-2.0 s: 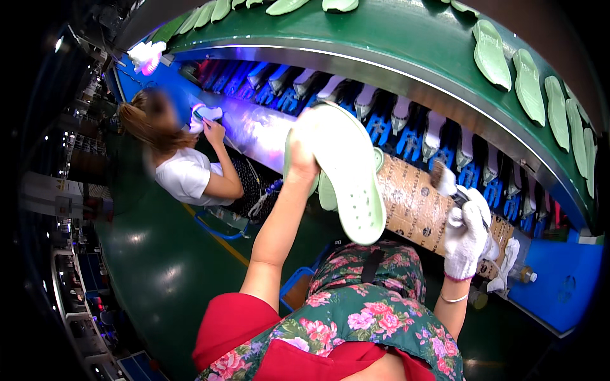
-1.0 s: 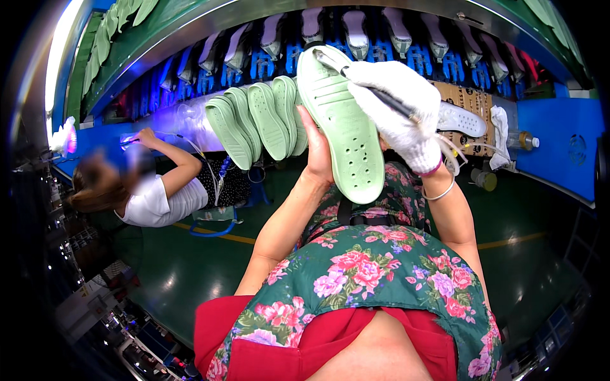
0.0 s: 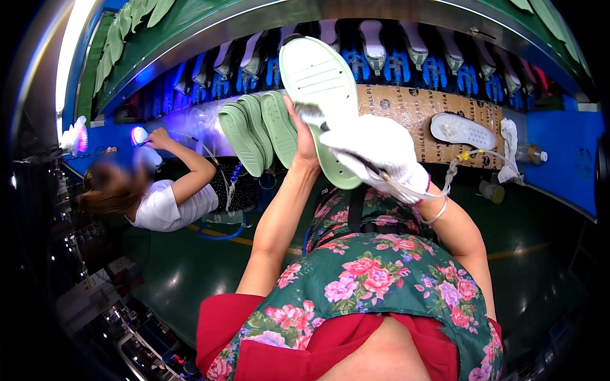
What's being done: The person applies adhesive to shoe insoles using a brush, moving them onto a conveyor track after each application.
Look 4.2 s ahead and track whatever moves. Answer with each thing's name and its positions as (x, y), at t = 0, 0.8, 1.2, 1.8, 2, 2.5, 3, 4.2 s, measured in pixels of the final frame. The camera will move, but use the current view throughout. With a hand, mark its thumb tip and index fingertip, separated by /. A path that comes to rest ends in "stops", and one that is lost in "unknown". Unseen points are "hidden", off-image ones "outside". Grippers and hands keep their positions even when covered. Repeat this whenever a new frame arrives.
adhesive brush with tube: (338, 139) (339, 137) (336, 140) (365, 119) (394, 56) (364, 63) (381, 81) (339, 134)
light green shoe insole: (324, 110) (288, 82) (310, 73) (345, 31) outside (314, 71) (363, 109) (312, 68)
left hand: (280, 98)/(333, 79) (243, 82)/(308, 58) (260, 53)/(336, 52) outside/(366, 10) outside (263, 84)/(320, 51) (332, 121)/(371, 101) (277, 80)/(342, 55)
right hand: (345, 147)/(333, 136) (337, 154)/(328, 146) (339, 159)/(325, 150) (375, 119)/(368, 106) (417, 60)/(405, 43) (387, 68)/(379, 49) (379, 106)/(376, 84) (342, 145)/(333, 131)

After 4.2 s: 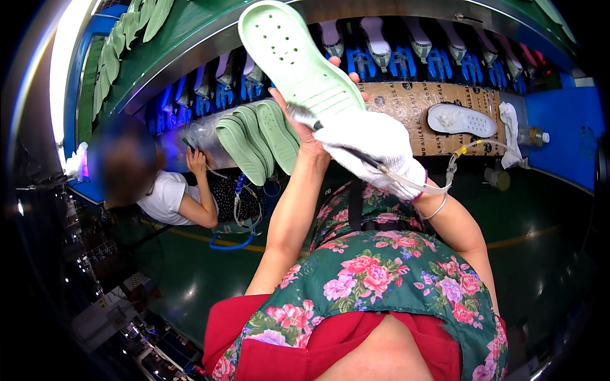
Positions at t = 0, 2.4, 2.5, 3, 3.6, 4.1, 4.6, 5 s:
adhesive brush with tube: (332, 138) (422, 103) (425, 103) (402, 109) (399, 97) (334, 131) (334, 123) (331, 128)
light green shoe insole: (300, 74) (282, 36) (288, 13) outside outside outside hidden hidden
light green shoe insole: hidden outside outside outside (195, 76) (329, 183) (314, 151) (323, 146)
left hand: (268, 89)/(329, 58) (206, 85)/(307, 18) (209, 40)/outside outside (142, 133)/(136, 123) (304, 122)/(322, 119) (282, 139)/(347, 129) (288, 132)/(341, 109)
right hand: (336, 148)/(326, 135) (436, 109)/(430, 91) (433, 109)/(427, 92) (409, 111)/(407, 101) (412, 100)/(408, 88) (349, 136)/(342, 121) (340, 135)/(336, 115) (331, 136)/(320, 124)

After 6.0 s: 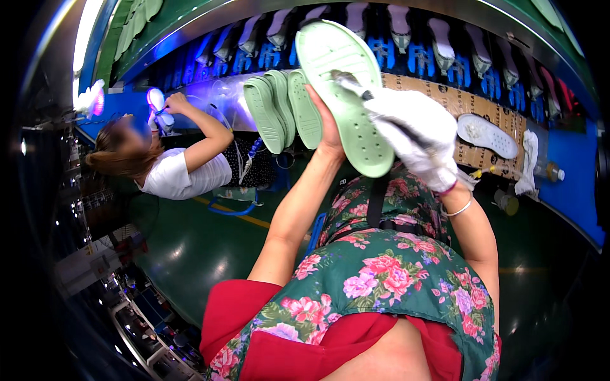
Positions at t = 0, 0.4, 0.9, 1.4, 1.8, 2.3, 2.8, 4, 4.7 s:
adhesive brush with tube: (376, 103) (362, 130) (372, 132) (366, 135) (406, 92) (430, 42) (426, 97) (409, 106) (395, 121)
light green shoe insole: (346, 95) (332, 77) (326, 58) (356, 53) (363, 24) (355, 17) (398, 110) (391, 72) (375, 44)
left hand: (294, 89)/(347, 64) (284, 82)/(359, 67) (273, 56)/(345, 36) (296, 23)/(372, 24) outside (287, 18)/outside (347, 106)/(406, 97) (346, 72)/(406, 56) (324, 50)/(394, 32)
right hand: (377, 126)/(371, 110) (364, 147)/(356, 135) (376, 144)/(370, 130) (371, 145)/(361, 137) (425, 96)/(417, 82) (453, 49)/(439, 31) (430, 110)/(435, 91) (416, 117)/(417, 101) (398, 128)/(397, 109)

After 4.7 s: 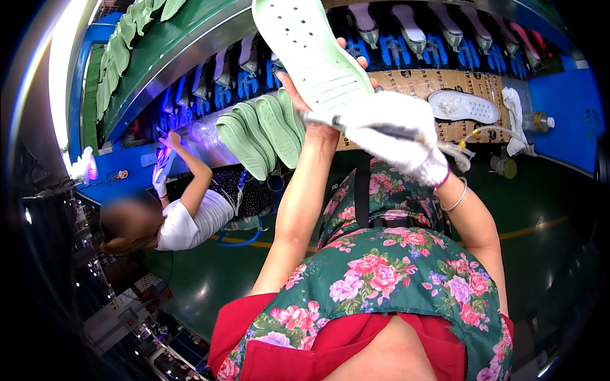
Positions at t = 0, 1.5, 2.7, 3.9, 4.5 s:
adhesive brush with tube: (351, 125) (353, 113) (405, 76) (389, 94) (341, 108)
light green shoe insole: (315, 55) (321, 53) outside outside outside
light green shoe insole: hidden hidden outside (190, 17) (337, 168)
left hand: (271, 75)/(332, 36) (270, 29)/(355, 20) (203, 8)/outside (161, 59)/(152, 58) (296, 118)/(315, 106)
right hand: (355, 130)/(349, 113) (355, 135)/(349, 124) (419, 81)/(414, 65) (397, 95)/(393, 87) (353, 113)/(343, 97)

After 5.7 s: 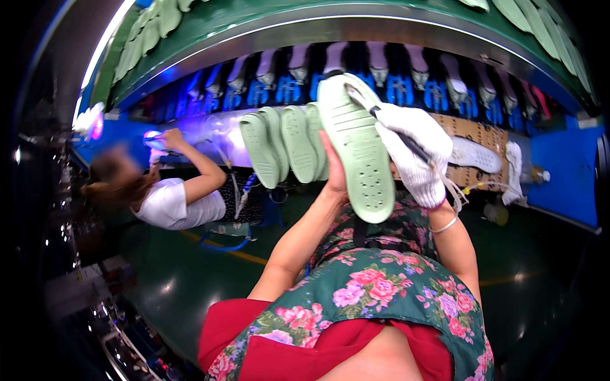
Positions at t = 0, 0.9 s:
adhesive brush with tube: (383, 119) (345, 152)
light green shoe insole: (357, 148) (327, 111)
left hand: (316, 129)/(370, 116) (284, 110)/(356, 98)
right hand: (381, 138)/(379, 122) (354, 163)/(347, 152)

